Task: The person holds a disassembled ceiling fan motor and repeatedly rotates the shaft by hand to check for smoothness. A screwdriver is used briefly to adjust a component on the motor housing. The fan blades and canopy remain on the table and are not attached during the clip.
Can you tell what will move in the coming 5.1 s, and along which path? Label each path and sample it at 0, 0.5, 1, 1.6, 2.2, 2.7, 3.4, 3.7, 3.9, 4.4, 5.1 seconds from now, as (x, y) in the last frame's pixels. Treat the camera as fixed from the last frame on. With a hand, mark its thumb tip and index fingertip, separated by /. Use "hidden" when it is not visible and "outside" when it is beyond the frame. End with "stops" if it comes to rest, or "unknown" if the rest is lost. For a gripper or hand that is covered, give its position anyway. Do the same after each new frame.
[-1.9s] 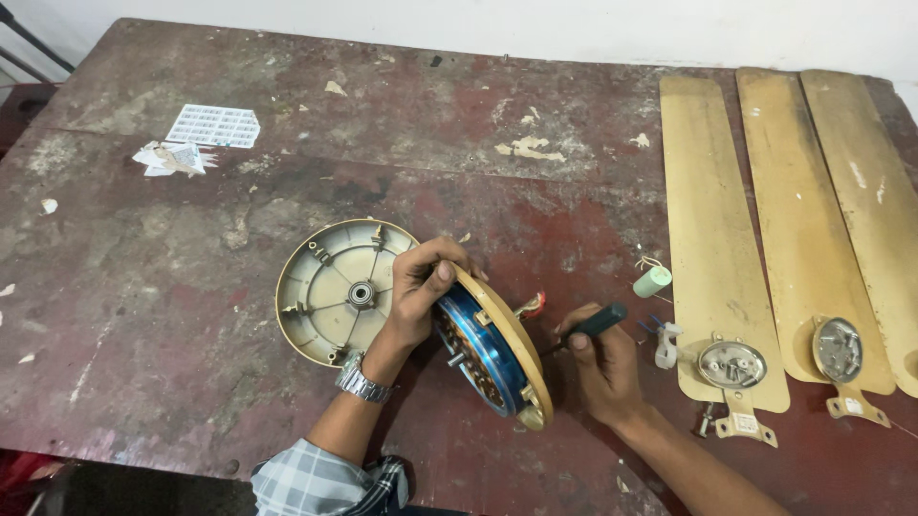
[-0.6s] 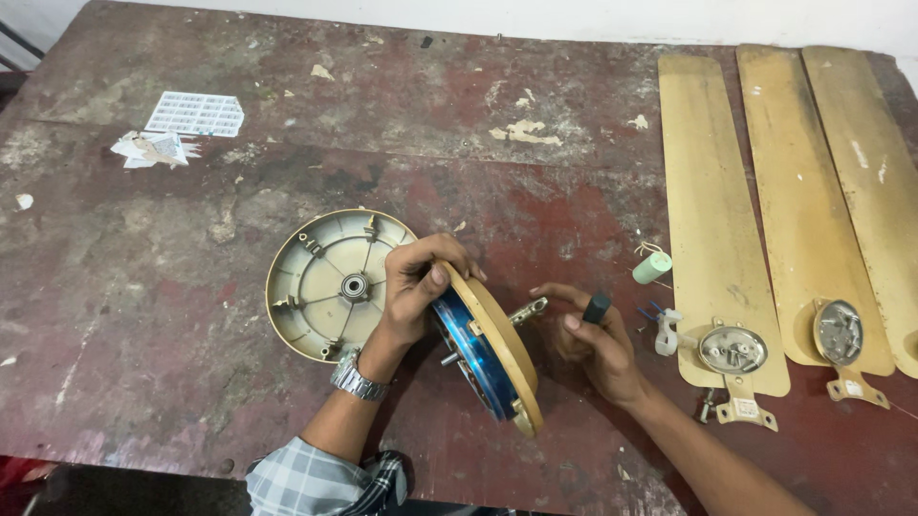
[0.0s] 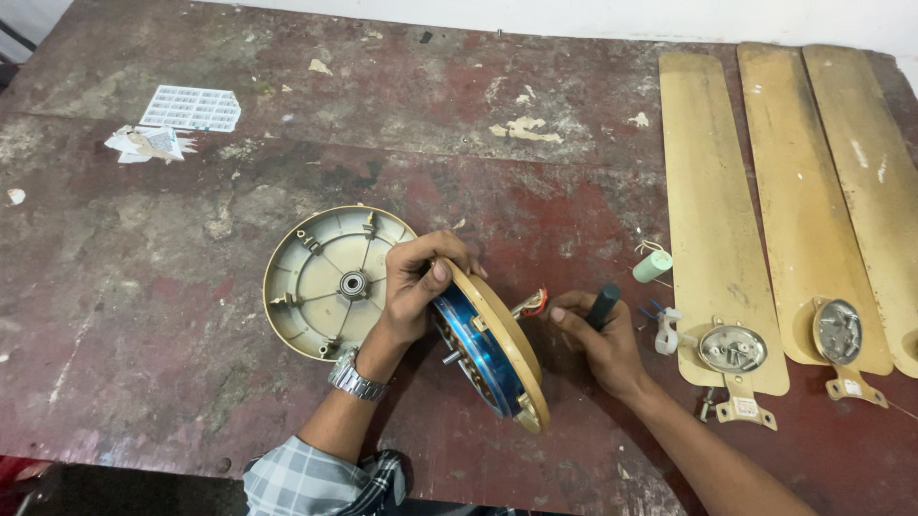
gold and blue ceiling fan motor: (488, 347) (484, 351) (493, 351) (480, 357) (507, 352) (529, 343) (521, 342) (527, 346) (525, 345) (527, 344) (527, 356)
screwdriver with dark green handle: (600, 312) (602, 304) (592, 335) (605, 331) (564, 280) (551, 258) (522, 260) (546, 266) (539, 262) (539, 266) (537, 272)
left hand: (445, 269)/(466, 274) (442, 275)/(466, 277) (449, 269)/(477, 277) (446, 281)/(467, 286) (485, 280)/(487, 278) (501, 274)/(509, 270) (504, 273)/(509, 268) (508, 283)/(513, 277) (507, 277)/(512, 274) (505, 274)/(512, 266) (508, 287)/(512, 279)
right hand: (557, 313)/(547, 314) (574, 294)/(535, 300) (554, 324)/(550, 334) (566, 337)/(537, 315) (551, 286)/(545, 320) (570, 314)/(563, 281) (537, 316)/(520, 310) (543, 309)/(527, 313) (542, 307)/(521, 308) (551, 310)/(538, 299) (553, 312)/(544, 292)

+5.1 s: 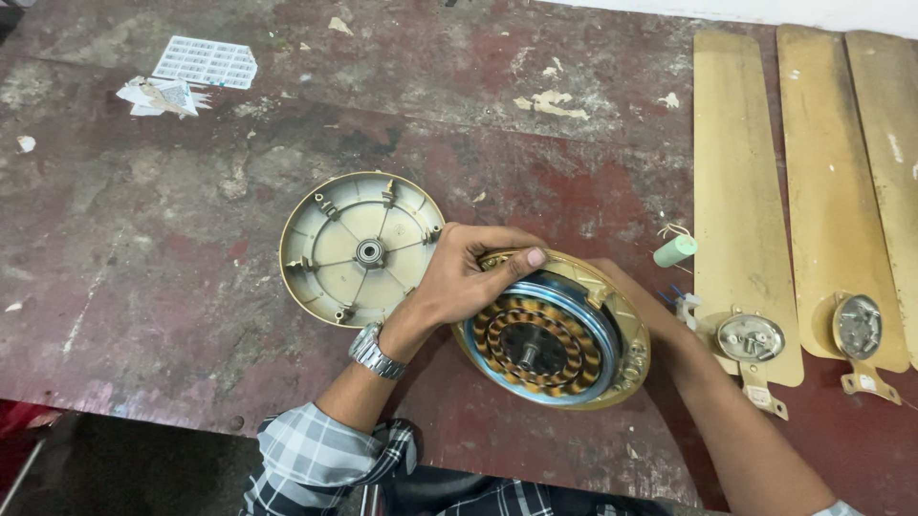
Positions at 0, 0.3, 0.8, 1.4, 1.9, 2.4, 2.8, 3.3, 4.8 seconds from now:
right hand: (575, 288)/(565, 267) (563, 299)/(545, 295) (557, 291)/(538, 286) (569, 295)/(554, 272) (572, 296)/(554, 272) (564, 297)/(547, 289) (563, 290)/(545, 295) (561, 286)/(542, 285) (564, 287)/(545, 287)

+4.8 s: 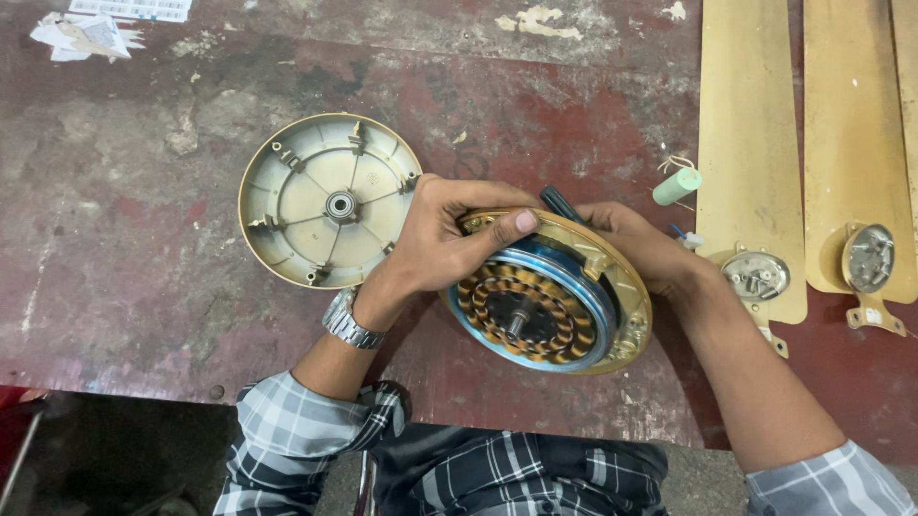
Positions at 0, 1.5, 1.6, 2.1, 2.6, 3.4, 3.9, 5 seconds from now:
screwdriver with dark green handle: (564, 208) (573, 205) (572, 203) (570, 217) (550, 218) (575, 227) (565, 223) (575, 217)
right hand: (558, 242)/(537, 243) (564, 211)/(547, 251) (561, 210)/(548, 252) (560, 245)/(541, 246) (556, 228)/(540, 262) (555, 254)/(534, 256) (557, 233)/(539, 261) (562, 230)/(542, 251)

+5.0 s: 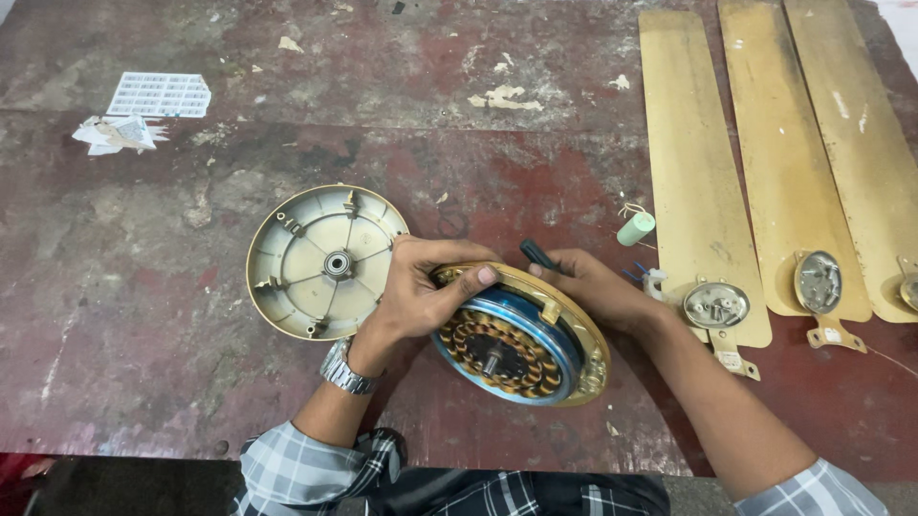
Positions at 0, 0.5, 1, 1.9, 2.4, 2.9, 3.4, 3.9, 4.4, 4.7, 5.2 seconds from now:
right hand: (532, 272)/(518, 292) (536, 268)/(520, 281) (534, 275)/(515, 285) (531, 281)/(514, 291) (531, 282)/(513, 291) (536, 296)/(519, 289) (535, 290)/(519, 292) (529, 282)/(515, 307) (535, 291)/(517, 291) (531, 303)/(515, 305) (530, 305)/(510, 294)

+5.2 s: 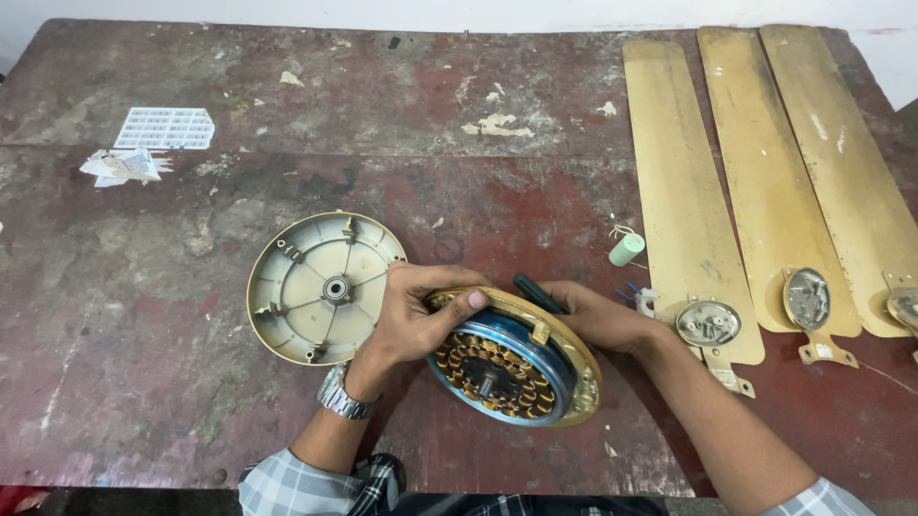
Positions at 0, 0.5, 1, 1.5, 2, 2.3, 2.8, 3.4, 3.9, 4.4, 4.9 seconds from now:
screwdriver with dark green handle: (538, 294) (527, 288) (542, 290) (538, 292) (533, 290) (544, 288) (543, 290) (531, 289) (541, 286) (534, 286) (516, 282)
left hand: (484, 296)/(488, 287) (487, 301)/(488, 290) (486, 302)/(490, 292) (485, 304)/(489, 295) (486, 303)/(488, 293) (484, 303)/(488, 293) (485, 302)/(487, 294) (484, 297)/(488, 289) (465, 292)/(472, 283) (477, 290)/(483, 281) (478, 302)/(487, 296)
right hand: (525, 325)/(506, 314) (525, 302)/(511, 323) (530, 314)/(512, 318) (525, 312)/(510, 320) (525, 303)/(509, 321) (531, 315)/(513, 317) (529, 313)/(515, 319) (525, 300)/(510, 319) (530, 302)/(525, 313) (526, 293)/(522, 320) (520, 289)/(518, 315)

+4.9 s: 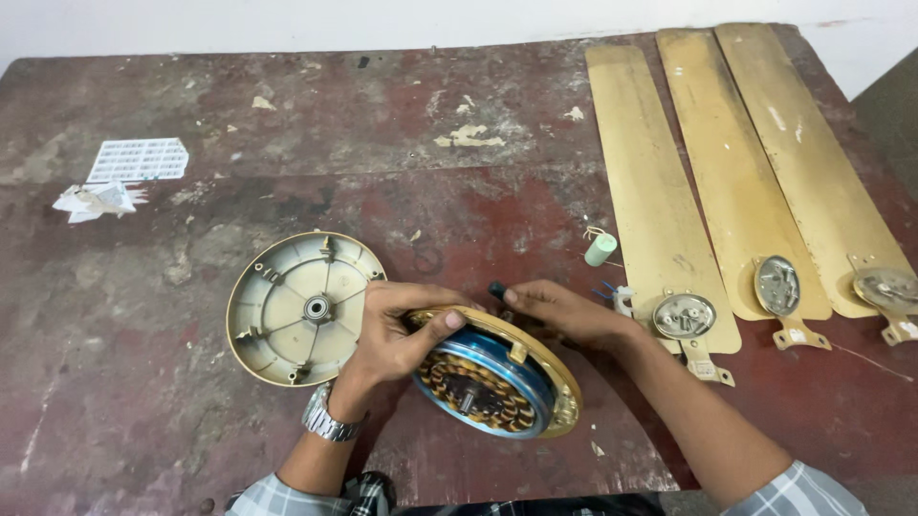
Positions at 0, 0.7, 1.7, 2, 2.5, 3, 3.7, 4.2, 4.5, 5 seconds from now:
screwdriver with dark green handle: (501, 292) (511, 296) (526, 296) (516, 300) (521, 293) (526, 300) (515, 293) (523, 298) (522, 303) (513, 303)
right hand: (505, 299)/(505, 325) (504, 305)/(499, 335) (519, 321)/(501, 314) (511, 319)/(497, 333) (511, 310)/(504, 327) (513, 323)/(494, 331) (505, 308)/(508, 333) (516, 320)/(497, 325) (511, 326)/(499, 336) (507, 319)/(499, 340)

